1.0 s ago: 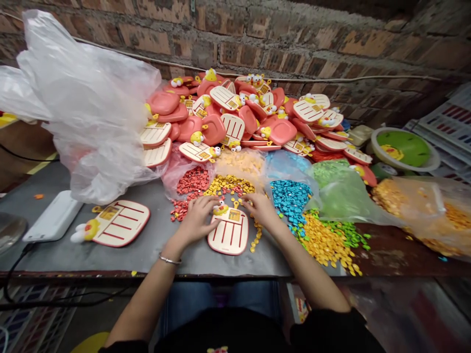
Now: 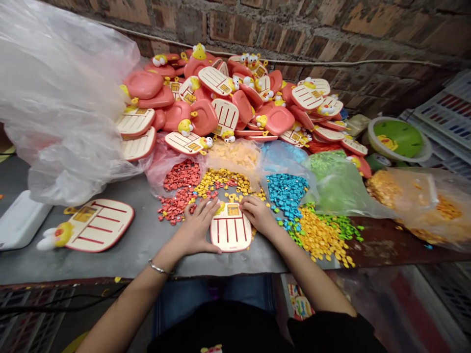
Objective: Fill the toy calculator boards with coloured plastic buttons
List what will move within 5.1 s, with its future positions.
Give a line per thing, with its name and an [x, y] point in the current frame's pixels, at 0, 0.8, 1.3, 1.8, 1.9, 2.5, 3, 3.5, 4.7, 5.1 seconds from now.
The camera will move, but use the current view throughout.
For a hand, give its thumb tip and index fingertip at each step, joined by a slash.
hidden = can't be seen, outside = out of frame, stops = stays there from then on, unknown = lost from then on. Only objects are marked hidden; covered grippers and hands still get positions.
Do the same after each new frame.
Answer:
right hand: [239, 207]/[238, 212] [222, 220]/[218, 216] [235, 185]/[230, 185] [245, 206]/[241, 210] [246, 201]/[241, 203] [244, 197]/[240, 197] [243, 214]/[239, 212] [221, 222]/[218, 220] [243, 209]/[241, 212] [239, 219]/[236, 217]

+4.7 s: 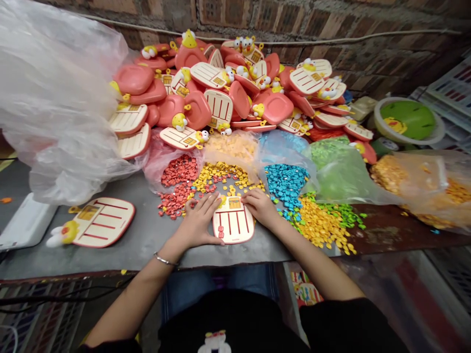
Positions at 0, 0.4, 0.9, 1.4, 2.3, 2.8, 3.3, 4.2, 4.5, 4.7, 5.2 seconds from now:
right hand: [242, 201]/[240, 204] [238, 212]/[234, 210] [225, 211]/[220, 204] [230, 177]/[227, 178] [243, 210]/[240, 199] [224, 210]/[217, 199] [234, 186]/[231, 186] [231, 219]/[222, 208] [224, 200]/[219, 198] [209, 184]/[208, 186] [212, 179]/[210, 181]

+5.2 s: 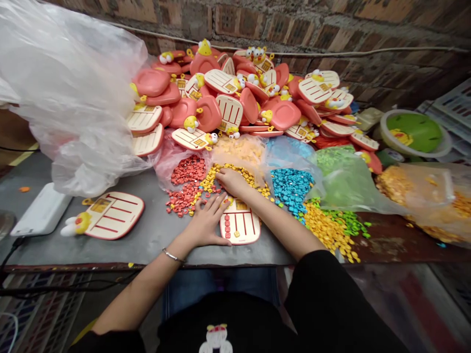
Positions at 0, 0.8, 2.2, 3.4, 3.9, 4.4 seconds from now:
right hand: [219, 180]/[217, 182] [248, 202]/[246, 204] [243, 184]/[239, 184] [237, 202]/[235, 199] [244, 181]/[238, 182] [245, 197]/[240, 197]

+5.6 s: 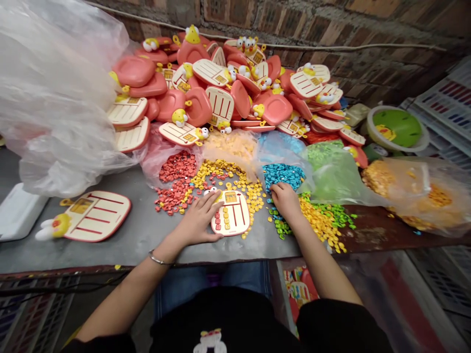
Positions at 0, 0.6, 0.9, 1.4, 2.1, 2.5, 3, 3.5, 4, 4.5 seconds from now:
right hand: [274, 191]/[268, 191] [239, 195]/[236, 198] [238, 204]/[236, 207] [264, 203]/[262, 204] [240, 198]/[237, 201] [236, 202]/[236, 197] [235, 210]/[232, 208] [234, 236]/[230, 212] [276, 218]/[274, 216] [252, 199]/[248, 200]

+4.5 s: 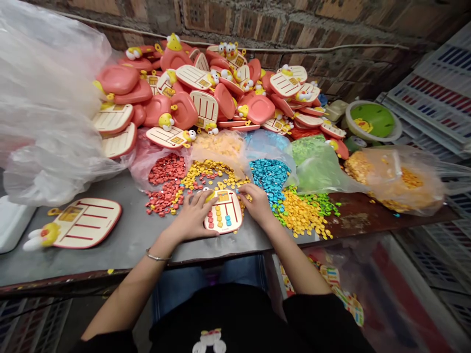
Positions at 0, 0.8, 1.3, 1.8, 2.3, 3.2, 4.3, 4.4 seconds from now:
right hand: [240, 194]/[237, 196] [231, 213]/[230, 216] [268, 201]/[266, 202] [239, 194]/[239, 195] [232, 198]/[229, 201] [266, 210]/[261, 209] [243, 197]/[238, 196] [237, 194]/[234, 195]

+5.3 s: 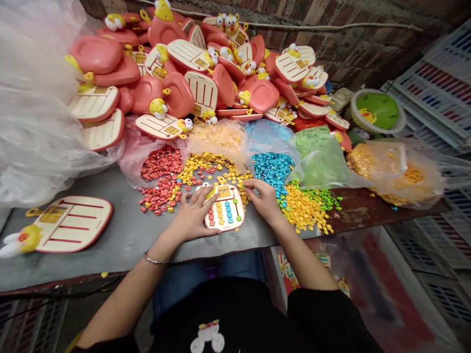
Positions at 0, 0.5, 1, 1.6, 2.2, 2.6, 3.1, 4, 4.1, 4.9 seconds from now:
right hand: [244, 188]/[240, 188] [254, 193]/[251, 193] [234, 189]/[232, 192] [264, 207]/[263, 208] [258, 209]/[252, 209] [258, 213]/[253, 216] [253, 213]/[250, 215] [252, 206]/[247, 208] [239, 191]/[237, 195] [231, 190]/[230, 185]

